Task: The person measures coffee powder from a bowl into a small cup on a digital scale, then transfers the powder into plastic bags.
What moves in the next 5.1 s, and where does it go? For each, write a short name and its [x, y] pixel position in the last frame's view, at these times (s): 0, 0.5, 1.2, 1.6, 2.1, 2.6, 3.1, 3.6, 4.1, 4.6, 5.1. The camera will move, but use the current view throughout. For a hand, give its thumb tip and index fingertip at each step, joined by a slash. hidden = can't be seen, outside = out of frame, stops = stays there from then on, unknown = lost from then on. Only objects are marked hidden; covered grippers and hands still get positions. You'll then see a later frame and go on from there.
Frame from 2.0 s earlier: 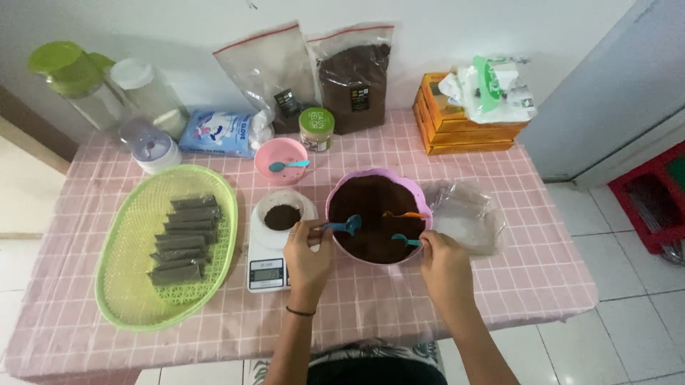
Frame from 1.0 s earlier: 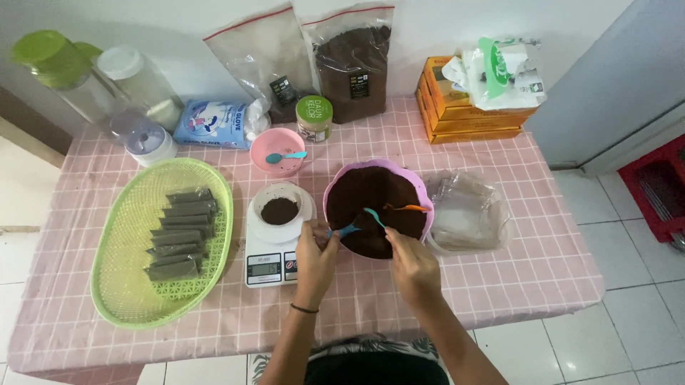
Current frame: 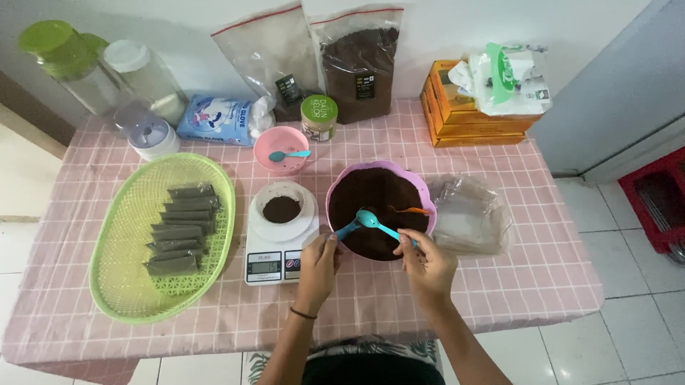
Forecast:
teal plastic spoon: [383, 228] [389, 220] [402, 215] [405, 238] [398, 221] [391, 221] [383, 228] [381, 230] [382, 230] [385, 227] [387, 225]
right hand: [405, 237]/[399, 232] [412, 232]/[407, 226] [420, 231]/[417, 221] [414, 239]/[411, 238] [415, 233]/[412, 225] [407, 242]/[408, 231] [402, 244]/[401, 236] [403, 242]/[399, 234] [405, 243]/[403, 235] [399, 248]/[400, 240] [401, 242]/[393, 237]

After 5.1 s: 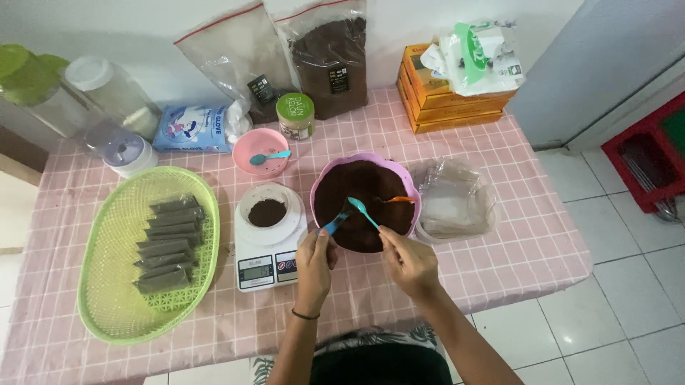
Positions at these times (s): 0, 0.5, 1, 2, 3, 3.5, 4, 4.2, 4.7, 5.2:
teal plastic spoon: [368, 217] [364, 223] [371, 219] [358, 228] [374, 213] [370, 216] [372, 213] [375, 212] [388, 212] [376, 211]
right hand: [383, 233]/[375, 229] [380, 240]/[373, 236] [385, 236]/[381, 231] [380, 241]/[373, 239] [390, 225]/[383, 222] [393, 233]/[378, 230] [388, 232]/[381, 230] [386, 229]/[379, 227] [397, 228]/[394, 224] [392, 226]/[389, 223]

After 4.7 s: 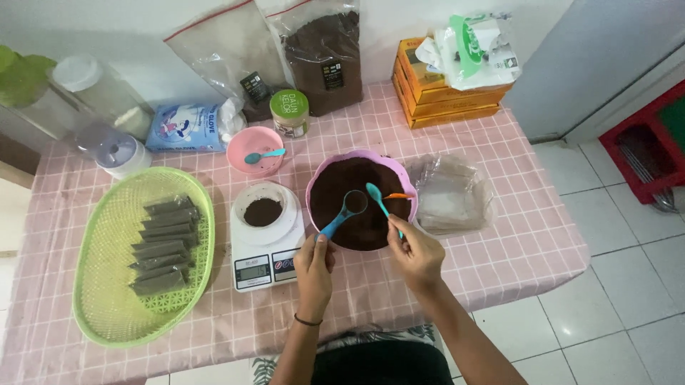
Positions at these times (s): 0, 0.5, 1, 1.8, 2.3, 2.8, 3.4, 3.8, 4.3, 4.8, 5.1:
teal plastic spoon: [383, 209] [371, 208] [375, 206] [374, 211] [375, 207] [364, 214] [380, 204] [367, 214] [367, 215] [374, 211] [367, 218]
left hand: [321, 235]/[336, 253] [310, 235]/[322, 247] [317, 233]/[331, 252] stops
right hand: [393, 225]/[389, 221] [388, 223]/[384, 220] [399, 215]/[396, 211] [395, 218]/[392, 215] [398, 219]/[394, 213] [381, 229]/[380, 224] [398, 220]/[397, 215] [380, 234]/[376, 233] [380, 233]/[376, 232] [388, 232]/[383, 230] [382, 235]/[381, 230]

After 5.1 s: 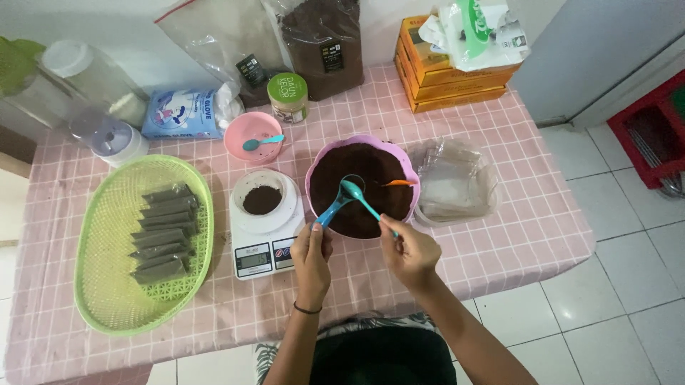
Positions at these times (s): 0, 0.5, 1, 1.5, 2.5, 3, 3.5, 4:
blue measuring scoop: [337, 204] [338, 205] [339, 204] [333, 204] [242, 198] [243, 201] [240, 200] [234, 198]
teal plastic spoon: [367, 206] [382, 195] [374, 201] [386, 188] [318, 198] [328, 199] stops
left hand: [316, 222]/[331, 242] [318, 222]/[334, 241] [317, 223]/[334, 242] [312, 222]/[328, 241] [219, 227]/[222, 221] [222, 234]/[227, 209] [211, 226]/[228, 207] [205, 222]/[218, 209]
right hand: [382, 224]/[381, 219] [404, 204]/[402, 201] [394, 209]/[393, 207] [409, 198]/[406, 195] [341, 199]/[338, 199] [351, 202]/[349, 200] stops

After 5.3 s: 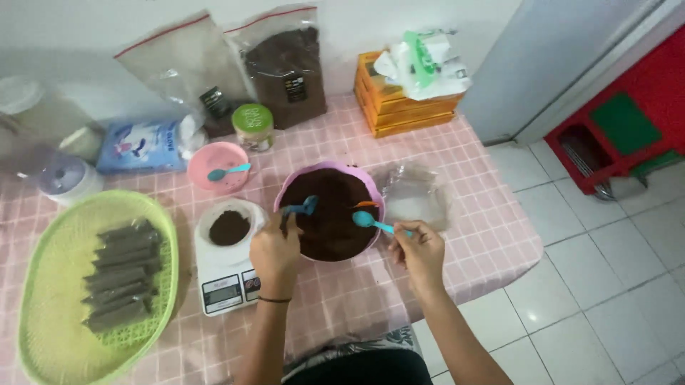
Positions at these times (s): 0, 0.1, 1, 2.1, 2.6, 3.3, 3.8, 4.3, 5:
teal plastic spoon: [381, 226] [382, 226] [378, 232] [376, 225] [378, 225] [363, 231] [358, 236] [367, 229] [363, 233]
orange measuring scoop: [364, 204] [364, 204] hidden [337, 240] [330, 241] [329, 239] [329, 233] stops
left hand: [290, 216]/[290, 228] [295, 207]/[280, 200] [361, 201]/[368, 193] [313, 233]/[307, 217] [329, 253]/[315, 240] [315, 241]/[312, 234] stops
right hand: [395, 227]/[396, 228] [395, 228]/[396, 229] [386, 237]/[386, 236] [382, 231]/[382, 234] [384, 231]/[384, 231] [368, 240]/[367, 240] [364, 248]/[364, 248] [375, 243]/[375, 245] [366, 247]/[365, 248]

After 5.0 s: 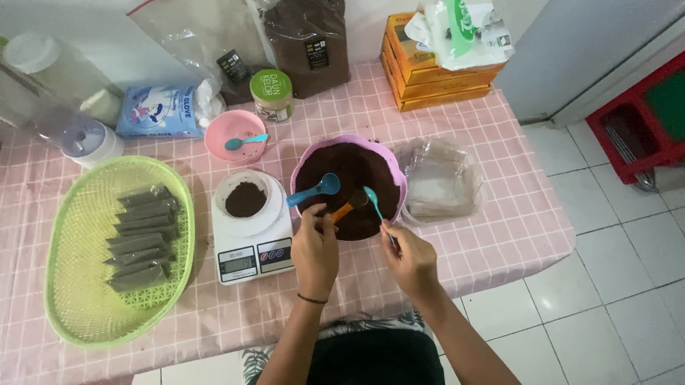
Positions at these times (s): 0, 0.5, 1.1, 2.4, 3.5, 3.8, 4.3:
teal plastic spoon: [379, 213] [386, 201] [366, 215] [378, 205] [366, 215] [375, 206] [304, 210]
orange measuring scoop: [344, 210] [341, 206] [340, 210] [337, 206] [338, 207] [315, 207] [212, 194]
left hand: [325, 217]/[325, 208] [318, 216]/[318, 207] [315, 215]/[317, 207] [311, 217]/[310, 209] [309, 216]/[312, 210] [281, 225]/[284, 216] [194, 209]/[187, 206]
right hand: [381, 227]/[381, 228] [401, 220]/[399, 218] [377, 230]/[380, 225] [390, 222]/[391, 221] [374, 235]/[374, 234] [388, 224]/[387, 223] [316, 222]/[317, 222]

